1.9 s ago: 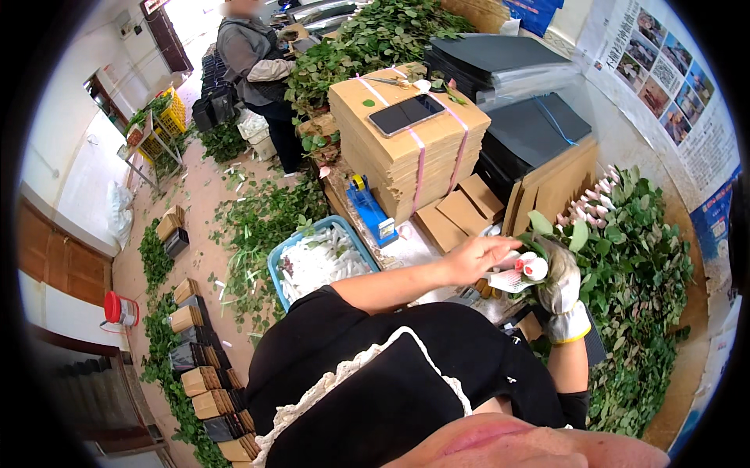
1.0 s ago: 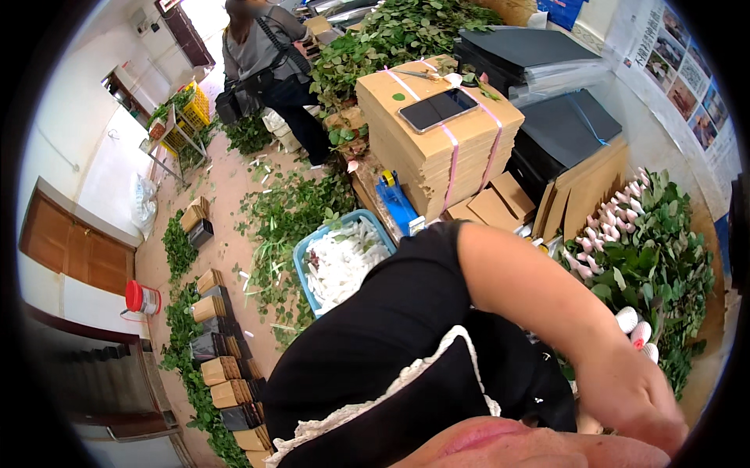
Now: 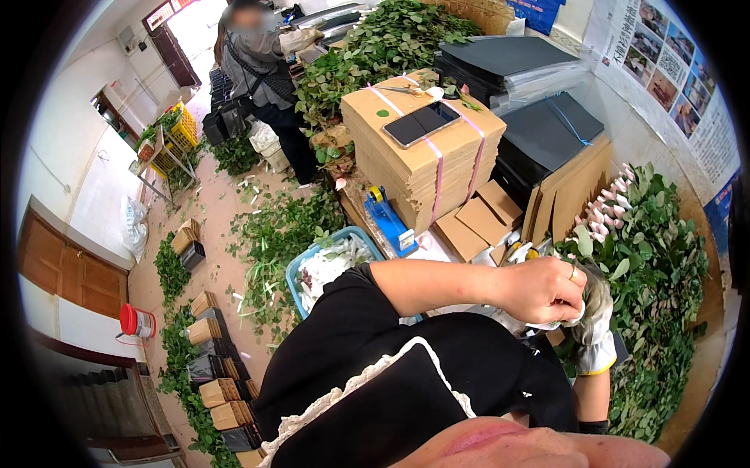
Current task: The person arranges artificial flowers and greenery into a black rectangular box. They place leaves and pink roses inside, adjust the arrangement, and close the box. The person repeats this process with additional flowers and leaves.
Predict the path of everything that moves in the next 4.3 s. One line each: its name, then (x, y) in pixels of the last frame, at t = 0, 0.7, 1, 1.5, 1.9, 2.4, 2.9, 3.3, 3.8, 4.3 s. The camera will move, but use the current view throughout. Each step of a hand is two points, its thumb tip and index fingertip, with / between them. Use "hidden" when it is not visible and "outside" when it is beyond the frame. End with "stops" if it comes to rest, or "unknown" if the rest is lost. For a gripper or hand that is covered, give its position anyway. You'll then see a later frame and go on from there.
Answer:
bunch of pink roses: (571, 316) (575, 272) (574, 278) (579, 277) (602, 303) (593, 325) (564, 314) (537, 316) (587, 301) (616, 302)
white mesh bud sleeve: (553, 322) (561, 283) (565, 290) (563, 294) hidden hidden hidden hidden hidden hidden
white mesh bud sleeve: hidden (555, 256) (556, 258) (560, 258) (586, 274) (585, 300) (543, 283) hidden hidden hidden
white mesh bud sleeve: hidden hidden hidden hidden (610, 289) (600, 310) (570, 304) (582, 293) (595, 281) (614, 285)
left hand: (569, 320)/(569, 315) (541, 313)/(528, 298) (544, 299)/(540, 300) (557, 287)/(532, 301) (488, 275)/(465, 261) (573, 296)/(551, 302) (575, 273)/(572, 269) (550, 298)/(543, 297) (464, 270)/(444, 257) (587, 298)/(602, 289)
right hand: (568, 295)/(583, 271) (570, 270)/(589, 243) (587, 267)/(593, 244) (575, 273)/(594, 243) (593, 287)/(612, 264) (590, 305)/(603, 285) (570, 307)/(595, 270) (565, 289)/(569, 258) (596, 286)/(604, 263) (612, 288)/(624, 261)

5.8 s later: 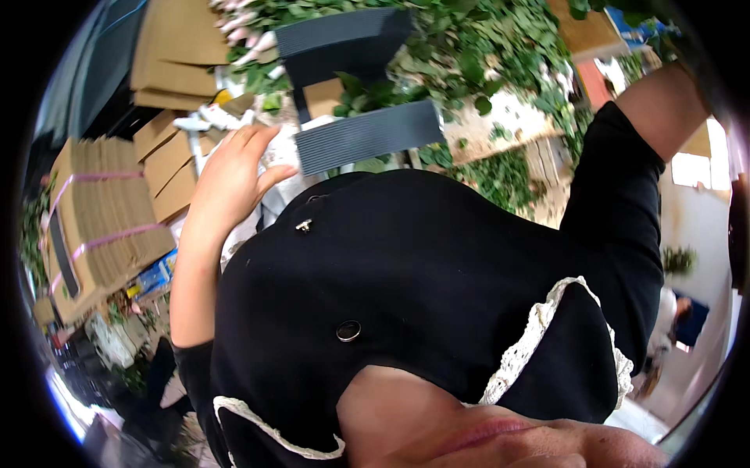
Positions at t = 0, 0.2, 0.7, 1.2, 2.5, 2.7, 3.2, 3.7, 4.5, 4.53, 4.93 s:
bunch of pink roses: hidden hidden hidden (580, 24) (358, 123) (364, 104) (356, 112) (348, 112) (364, 97) (365, 98) (348, 116)
left hand: (291, 174)/(277, 133) (335, 156)/(333, 121) (434, 115)/(427, 90) (296, 62)/(305, 48) (284, 148)/(278, 136) (339, 142)/(339, 127) (340, 148)/(344, 135) (335, 147)/(339, 119) (336, 141)/(337, 127) (336, 139)/(337, 128) (338, 135)/(331, 118)

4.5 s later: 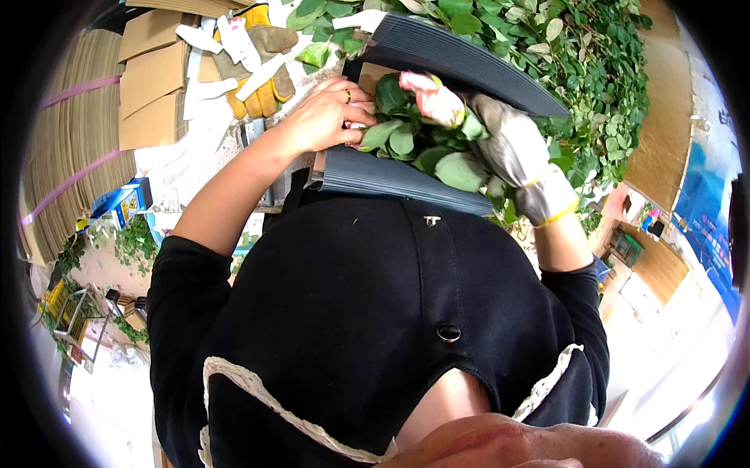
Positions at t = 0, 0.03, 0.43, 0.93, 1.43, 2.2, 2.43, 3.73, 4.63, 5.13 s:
bunch of pink roses: (422, 117) (423, 120) (389, 119) (406, 124) (381, 120) (367, 116) (364, 118) (360, 114) (370, 107) (375, 110)
left hand: (360, 140)/(370, 124) (361, 137)/(369, 125) (366, 133)/(369, 108) (365, 116)/(381, 98) (362, 117)/(373, 92) (356, 115)/(371, 88) (358, 115)/(371, 88) (359, 116)/(373, 88) (357, 134)/(365, 102) (360, 133)/(367, 98)
right hand: (469, 124)/(456, 99) (479, 128)/(465, 103) (434, 113)/(403, 88) (511, 142)/(502, 120) (440, 103)/(414, 77) (415, 106)/(416, 94) (395, 102)/(390, 93) (391, 120)/(392, 114) (381, 134)/(385, 127) (392, 92)/(382, 78)

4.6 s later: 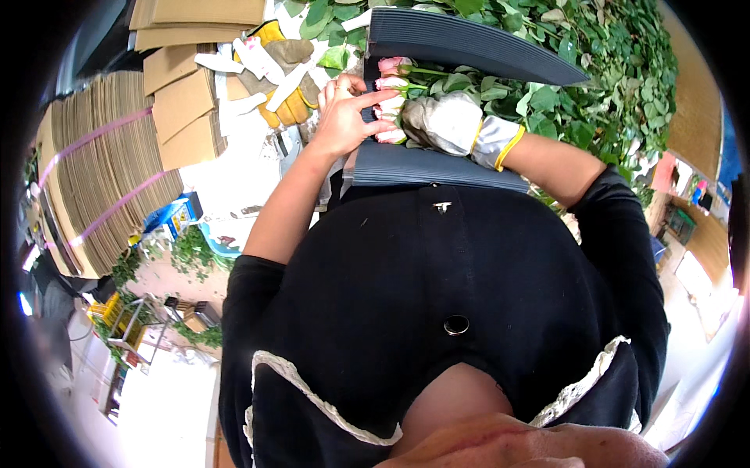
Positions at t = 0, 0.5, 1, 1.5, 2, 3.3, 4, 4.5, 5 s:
bunch of pink roses: (401, 101) (406, 102) (406, 100) (396, 96) (394, 102) (434, 86) hidden hidden hidden
black corrugated sheet: hidden hidden hidden hidden hidden hidden (450, 58) (446, 74) (447, 55)
left hand: (390, 129)/(393, 97) (394, 127)/(394, 92) (394, 125)/(395, 91) (390, 121)/(390, 89) (388, 127)/(390, 93) (403, 115)/(404, 84) (377, 108)/(384, 84) (361, 110)/(362, 95) (402, 138)/(422, 78)
right hand: (413, 125)/(416, 118) (414, 83)/(403, 71) (407, 86)/(396, 62) (421, 123)/(424, 117) (410, 125)/(407, 105) unknown

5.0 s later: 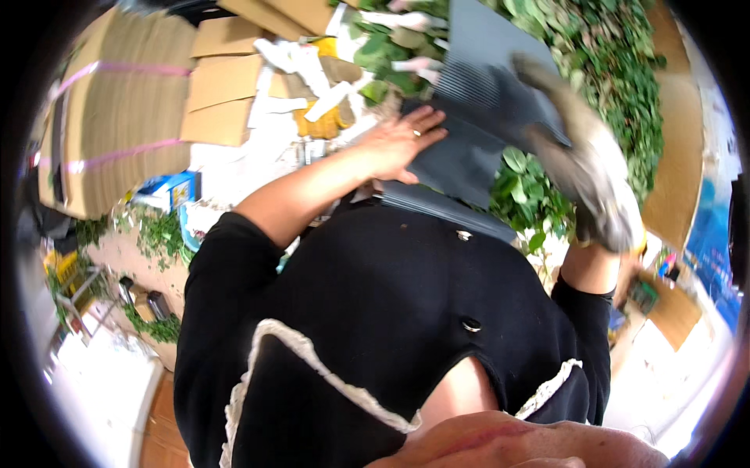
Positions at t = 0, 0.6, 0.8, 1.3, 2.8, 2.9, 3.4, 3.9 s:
black corrugated sheet: (475, 117) (495, 93) (475, 120) (481, 111) stops
small brown cardboard piece: (223, 80) (214, 77) (290, 55) (433, 151) (443, 148) stops
left hand: (411, 178)/(444, 131) (414, 192)/(445, 140) (419, 179)/(445, 126) (412, 160)/(434, 131) (422, 155)/(433, 150) (415, 156)/(427, 151) (406, 164)/(418, 160) (400, 163)/(412, 160)
right hand: (542, 125)/(522, 90) (237, 95)/(240, 85) (354, 74)/(349, 49) (447, 159)/(448, 166) (549, 94)/(567, 72) (534, 94)/(536, 82) (558, 79)/(557, 70) outside

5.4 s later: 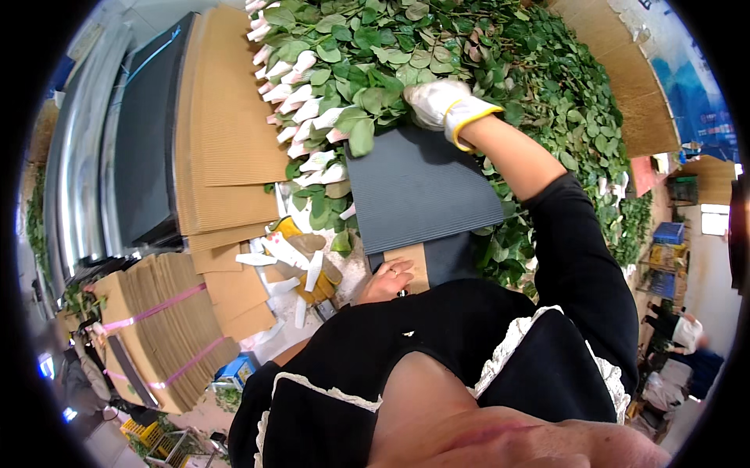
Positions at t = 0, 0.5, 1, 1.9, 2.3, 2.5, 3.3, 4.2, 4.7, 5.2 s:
single pink rose with leafy stem: hidden hidden hidden (511, 85) (459, 260) (450, 273) (442, 262) (427, 287) (443, 282) (443, 282)
white mesh bud sleeve: hidden hidden hidden (448, 67) (406, 264) (408, 270) hidden hidden hidden hidden
left hand: (407, 291)/(411, 278) (395, 289)/(400, 274) (397, 289)/(400, 276) (392, 275)/(399, 270) (395, 269)/(398, 253) (404, 281)/(405, 260) (285, 292)/(284, 291) (395, 304)/(404, 285) (391, 301)/(401, 288) (394, 296)/(400, 279)
right hand: (423, 102)/(423, 99) (406, 35)/(406, 36) (447, 9)/(448, 10) (602, 124)/(600, 117) (521, 258)/(519, 247) (482, 265)/(468, 251) (453, 261)/(453, 253) (455, 269)/(461, 261) (436, 109)/(426, 83) (468, 110)/(444, 90)

